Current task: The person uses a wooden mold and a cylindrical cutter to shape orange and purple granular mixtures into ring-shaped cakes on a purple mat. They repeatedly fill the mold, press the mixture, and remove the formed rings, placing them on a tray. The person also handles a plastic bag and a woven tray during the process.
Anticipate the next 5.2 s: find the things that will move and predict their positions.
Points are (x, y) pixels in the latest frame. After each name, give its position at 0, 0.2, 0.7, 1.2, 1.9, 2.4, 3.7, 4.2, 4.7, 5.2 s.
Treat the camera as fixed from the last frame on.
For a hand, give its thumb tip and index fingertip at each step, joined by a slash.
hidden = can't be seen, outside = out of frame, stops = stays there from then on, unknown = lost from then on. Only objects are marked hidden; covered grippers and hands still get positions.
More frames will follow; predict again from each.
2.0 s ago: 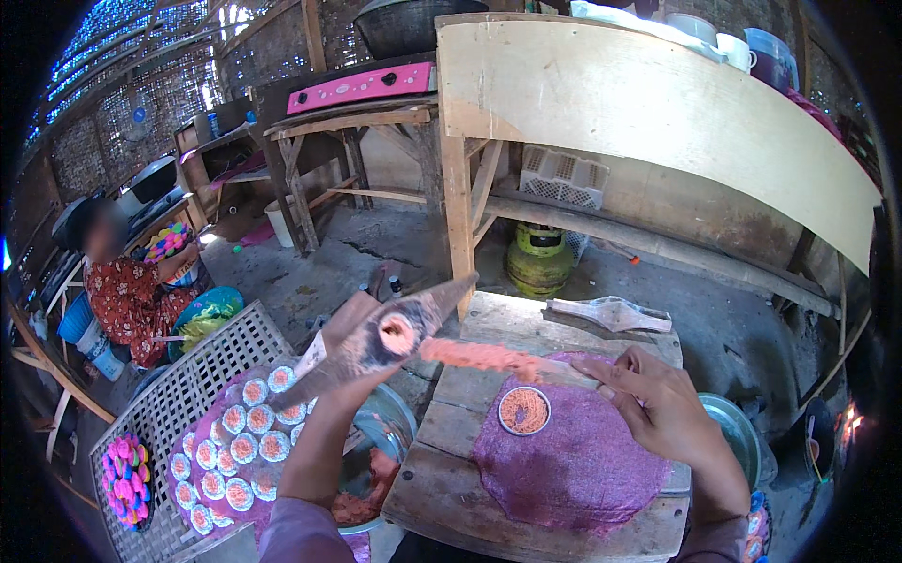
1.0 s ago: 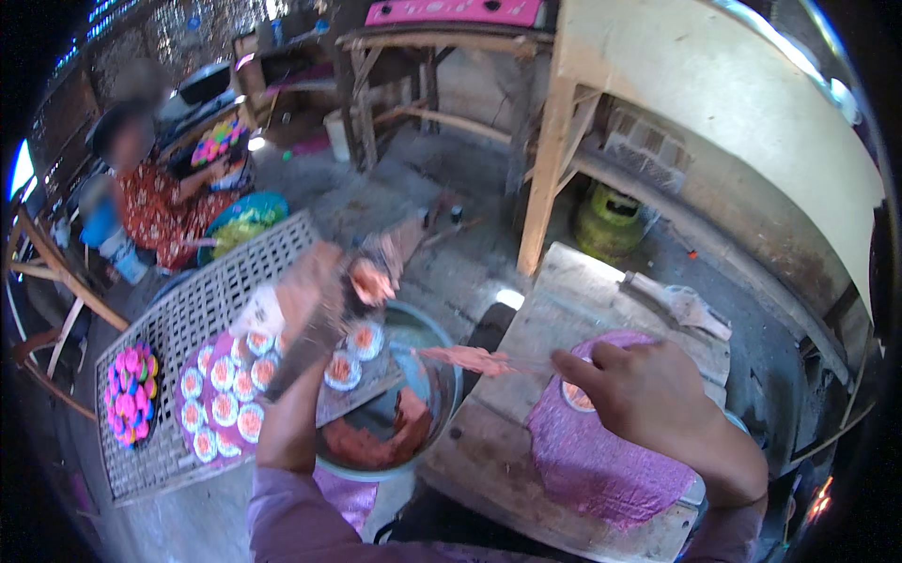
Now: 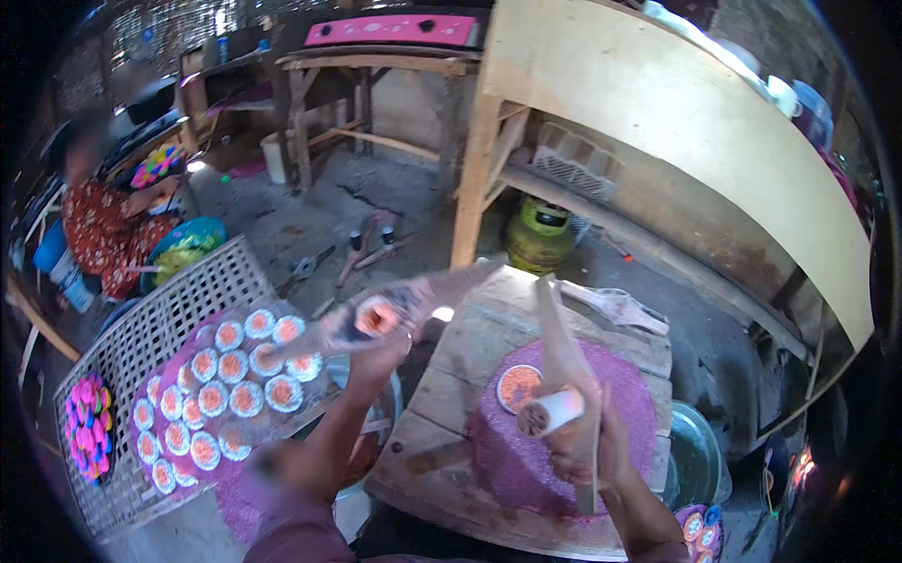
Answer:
dark wooden press handle with white barrel: (378, 318) (452, 358) (508, 408) (569, 356) (551, 366) (540, 351) (458, 288) (458, 289) (455, 288) (447, 286)
pale wooden press plunger: (567, 387) (633, 373) (639, 386) (635, 317) (570, 333) (557, 319) (490, 254) (496, 260) (492, 258) (481, 257)
white ring mold: (520, 388) (520, 388) (520, 388) (520, 388) (520, 388) (520, 388) (523, 382) (533, 378) (570, 360) (575, 376)
left hand: (409, 318)/(405, 299) (467, 369)/(460, 355) (537, 443)/(549, 412) (579, 405)/(602, 342) (480, 260)/(502, 274) (463, 225)/(482, 242) (293, 197)/(323, 208) (299, 192)/(335, 206) (293, 192)/(332, 207) (287, 197)/(327, 207)
right hand: (617, 377)/(542, 396) (659, 382)/(587, 389) (591, 461)/(623, 379) (671, 396)/(605, 414) (612, 355)/(590, 388) (605, 337)/(574, 380) (523, 416)/(536, 353) (534, 409)/(556, 348) (553, 401)/(592, 361) (568, 404)/(591, 372)

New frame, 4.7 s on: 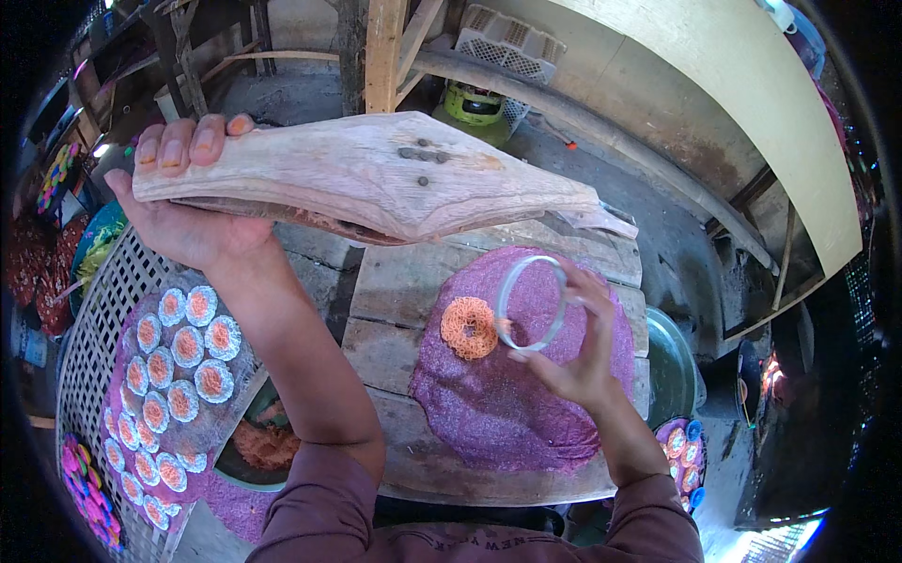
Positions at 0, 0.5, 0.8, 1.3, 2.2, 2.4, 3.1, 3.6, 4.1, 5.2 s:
dark wooden press handle with white barrel: (350, 231) (339, 229) (348, 236) (346, 233) (336, 236) (334, 235) (329, 237) (334, 236) (328, 234) (327, 235)
pale wooden press plunger: (399, 175) (384, 175) (392, 179) (388, 175) (380, 180) stops
white ring mold: (531, 303) (536, 309) (532, 308) (562, 310) (550, 292) (502, 390) (492, 415) stops
orange extruded dough cake: (469, 327) (469, 327) (469, 327) (469, 327) (469, 327) (469, 327) (469, 327) (469, 327) (479, 340) (554, 304)
left hand: (110, 171)/(140, 176) (106, 181)/(138, 176) (106, 176)/(138, 176) (102, 181)/(135, 180) (96, 191)/(133, 187) (91, 195)/(126, 189) (87, 195)/(124, 194) (90, 199)/(127, 192) (86, 206)/(126, 195) (83, 208)/(121, 197)
right hand: (515, 354)/(560, 298) (531, 341)/(555, 300) (529, 335)/(531, 319) (571, 335)/(566, 322) (557, 342)/(551, 327) (515, 436)/(505, 421) (547, 322)/(531, 295) (507, 336)/(499, 317) (483, 346)/(474, 320) (553, 295)/(556, 278)

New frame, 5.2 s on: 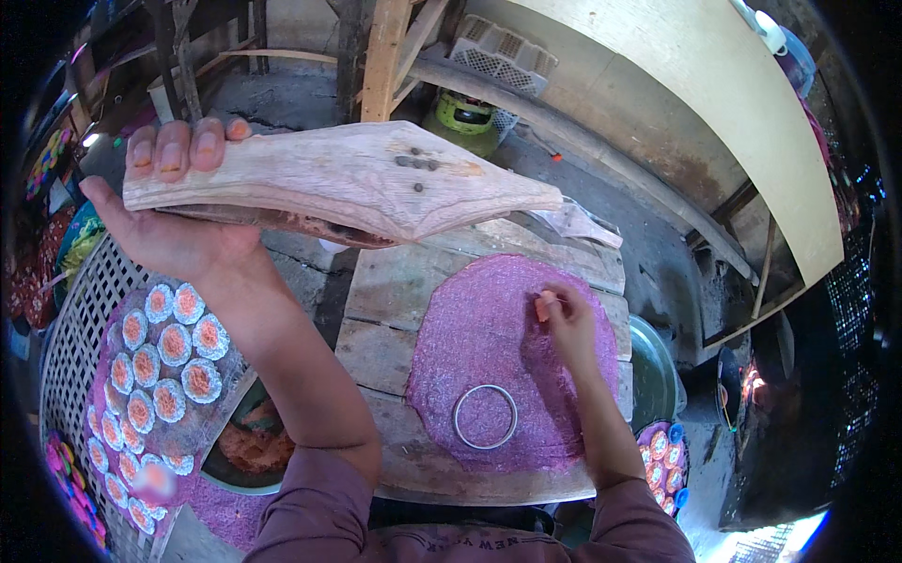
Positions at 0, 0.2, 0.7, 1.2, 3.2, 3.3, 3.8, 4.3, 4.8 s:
dark wooden press handle with white barrel: (338, 232) (333, 229) (220, 282) (153, 392) (384, 287) (392, 287) (493, 317) (518, 327) (613, 270)
pale wooden press plunger: (393, 177) (395, 177) (203, 222) (97, 345) (435, 203) (448, 204) (542, 276) (555, 281) (679, 254)
white ring mold: (485, 417) (485, 417) (485, 417) (485, 417) (463, 371) stops
orange extruded dough cake: (543, 308) (544, 304) (504, 269) hidden hidden hidden hidden hidden hidden
left hand: (86, 187)/(132, 177) (87, 185)/(134, 174) (113, 223)/(168, 147) (89, 273)/(107, 203) (51, 247)/(85, 202) (61, 220)/(100, 187) (353, 119)/(437, 144) (402, 136)/(477, 159) (531, 173)/(494, 81)
right hand: (541, 300)/(544, 284) (553, 306)/(550, 295) (523, 252)/(499, 247) (411, 321)/(399, 298) (509, 388)/(500, 370) (536, 377)/(515, 358) (650, 326)/(553, 378) (616, 322)/(539, 397) (708, 379)/(594, 388)

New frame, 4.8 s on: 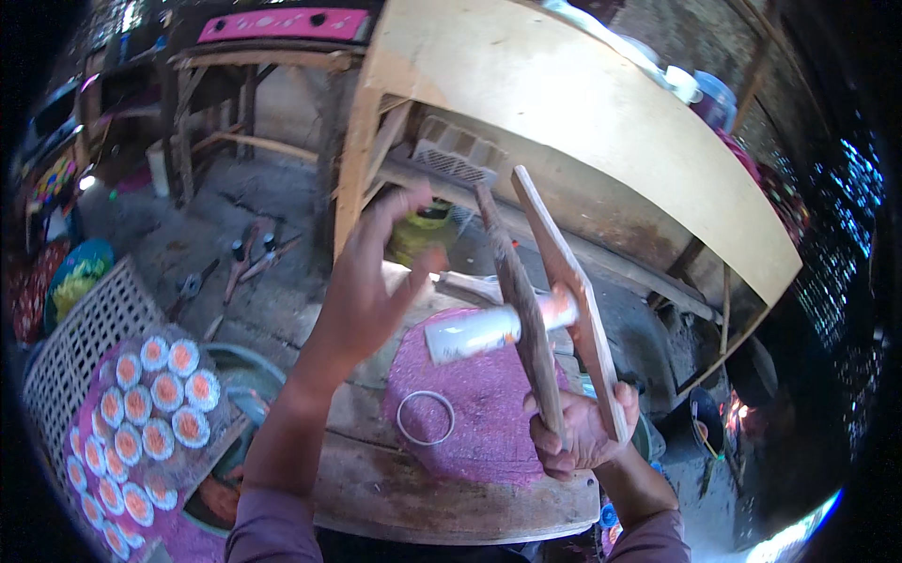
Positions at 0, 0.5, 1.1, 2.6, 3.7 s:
dark wooden press handle with white barrel: (526, 317) hidden hidden hidden (446, 376)
pale wooden press plunger: (578, 296) (549, 376) hidden hidden (474, 354)
left hand: (445, 251)/(424, 193) (580, 362)/(589, 328) (692, 473)/(692, 466) (692, 443)/(681, 459) (351, 258)/(388, 265)
right hand: (628, 389)/(525, 409) (556, 468)/(576, 395) (509, 501)/(490, 470) (540, 485)/(500, 463) (519, 359)/(495, 414)

